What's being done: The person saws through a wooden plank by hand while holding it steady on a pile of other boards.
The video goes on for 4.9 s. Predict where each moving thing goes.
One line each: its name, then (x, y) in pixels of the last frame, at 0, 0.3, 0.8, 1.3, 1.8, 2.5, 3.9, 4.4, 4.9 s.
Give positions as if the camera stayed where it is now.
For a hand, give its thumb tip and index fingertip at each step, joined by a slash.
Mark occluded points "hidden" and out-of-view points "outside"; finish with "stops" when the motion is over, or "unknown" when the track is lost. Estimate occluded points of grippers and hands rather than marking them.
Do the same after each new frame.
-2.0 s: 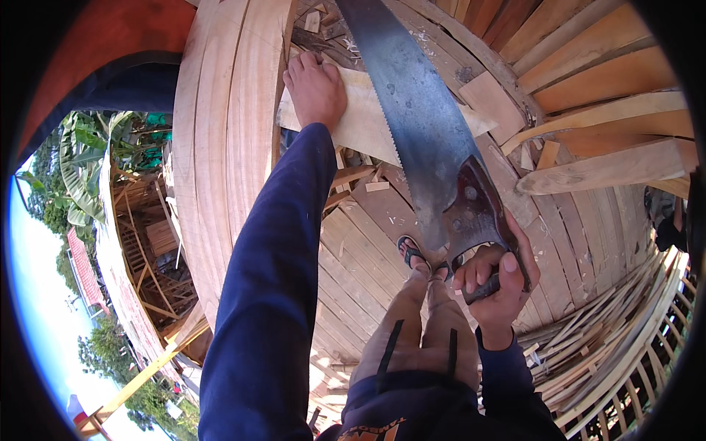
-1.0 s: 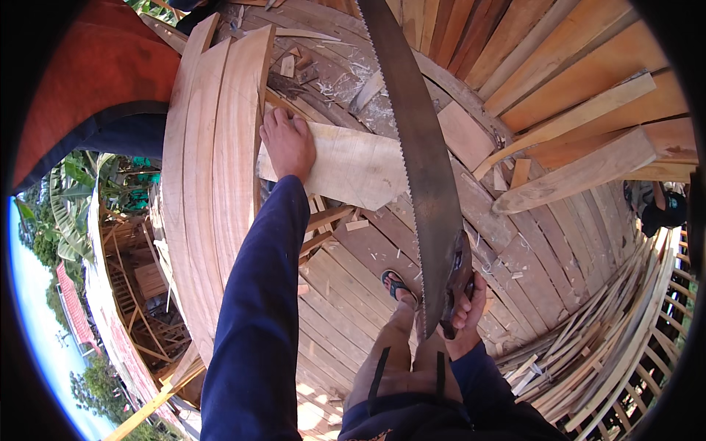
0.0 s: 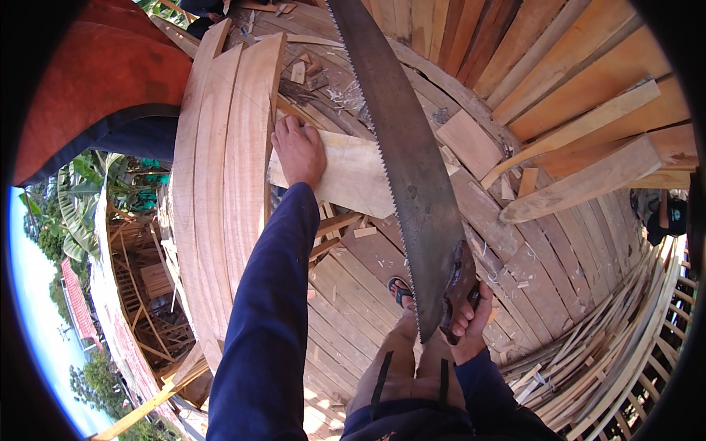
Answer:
hand saw with dark wooden handle: (421, 187) (420, 187) (415, 185) (366, 215) (356, 215) (343, 197) (362, 213) (380, 244) (368, 224)
right hand: (487, 277)/(465, 294) (488, 278)/(462, 282) (502, 282)/(470, 273) (403, 316)/(417, 275) (386, 324)/(396, 281) (359, 287)/(368, 249) (397, 316)/(405, 279) (428, 368)/(435, 333) (408, 332)/(416, 294)

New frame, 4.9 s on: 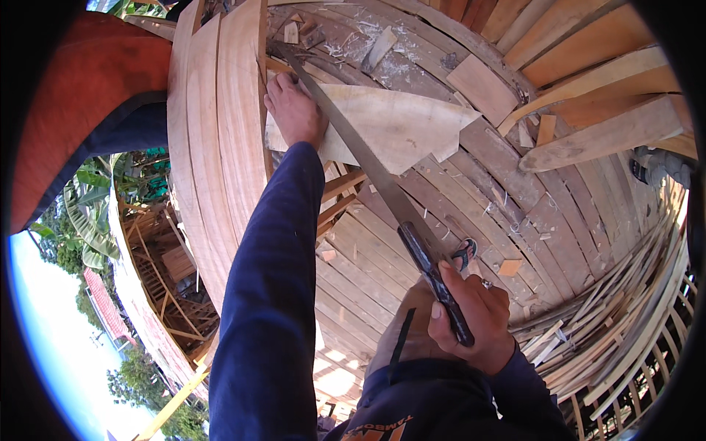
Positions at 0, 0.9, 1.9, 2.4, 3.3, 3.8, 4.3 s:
hand saw with dark wooden handle: (384, 185) (379, 176) (383, 188) (373, 175) (363, 171) (378, 188) (359, 168)
right hand: (437, 306)/(444, 263) (430, 293)/(433, 253) (437, 316)/(446, 274) (420, 292)/(430, 247) (409, 280)/(416, 231) (432, 304)/(439, 255) (403, 286)/(411, 238)

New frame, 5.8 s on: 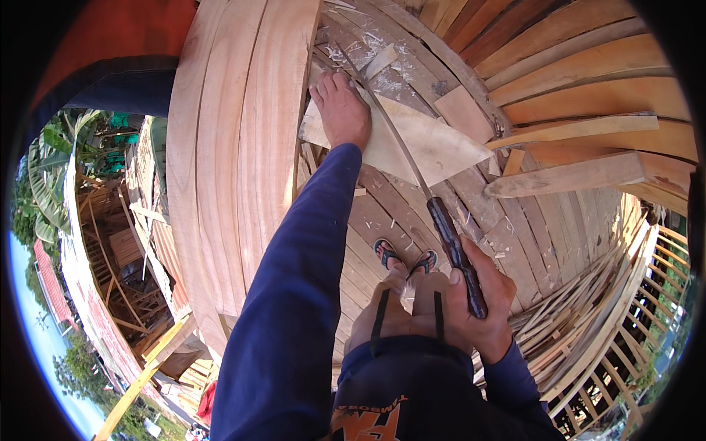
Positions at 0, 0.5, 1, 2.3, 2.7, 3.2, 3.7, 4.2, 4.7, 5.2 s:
hand saw with dark wooden handle: (416, 172) (371, 82) (421, 171) (360, 78) (359, 64) (360, 68) (365, 69) (365, 72) (360, 66) (359, 65)
left hand: (349, 85)/(343, 79) (343, 96)/(329, 83) (345, 91)/(314, 74) (339, 88)/(310, 73) (347, 88)/(322, 71) (347, 85)/(328, 67) (348, 88)/(330, 72) (349, 88)/(329, 71) stops
right hand: (446, 258)/(458, 223) (379, 140)/(388, 112) (459, 271)/(470, 222) (398, 144)/(404, 115) (391, 124)/(394, 108) (392, 131)/(398, 107) (388, 108)/(392, 88) (400, 137)/(402, 112) (389, 128)/(396, 107) (389, 135)/(398, 111)

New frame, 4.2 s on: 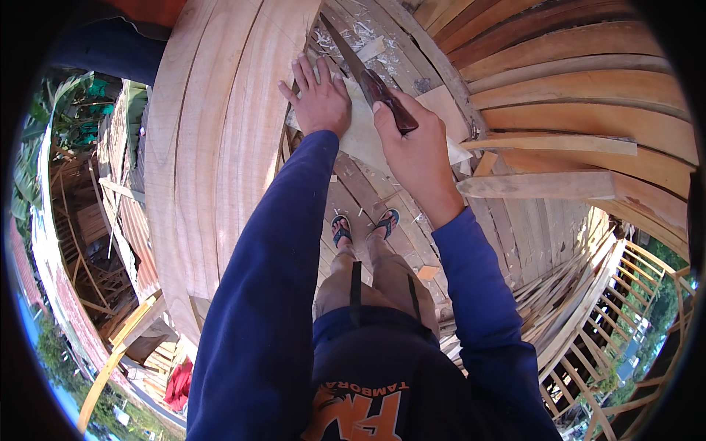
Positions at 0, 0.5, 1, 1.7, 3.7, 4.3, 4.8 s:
hand saw with dark wooden handle: (360, 72) (357, 65) (355, 64) (400, 169) (384, 126) (358, 61) (382, 136)
right hand: (386, 138)/(390, 114) (377, 129)/(384, 109) (376, 135)/(385, 112) (431, 261)/(443, 222) (415, 212)/(422, 174) (371, 99)/(377, 74) (404, 254)/(432, 192)

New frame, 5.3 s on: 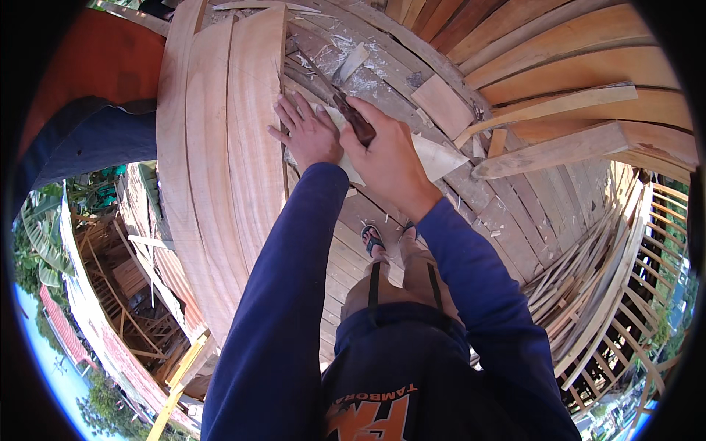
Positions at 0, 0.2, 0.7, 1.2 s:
hand saw with dark wooden handle: (332, 90) (360, 155) (369, 170) (387, 197)
right hand: (351, 154)/(354, 123) (390, 235)/(395, 188) (406, 242)/(412, 202) (428, 279)/(424, 248)

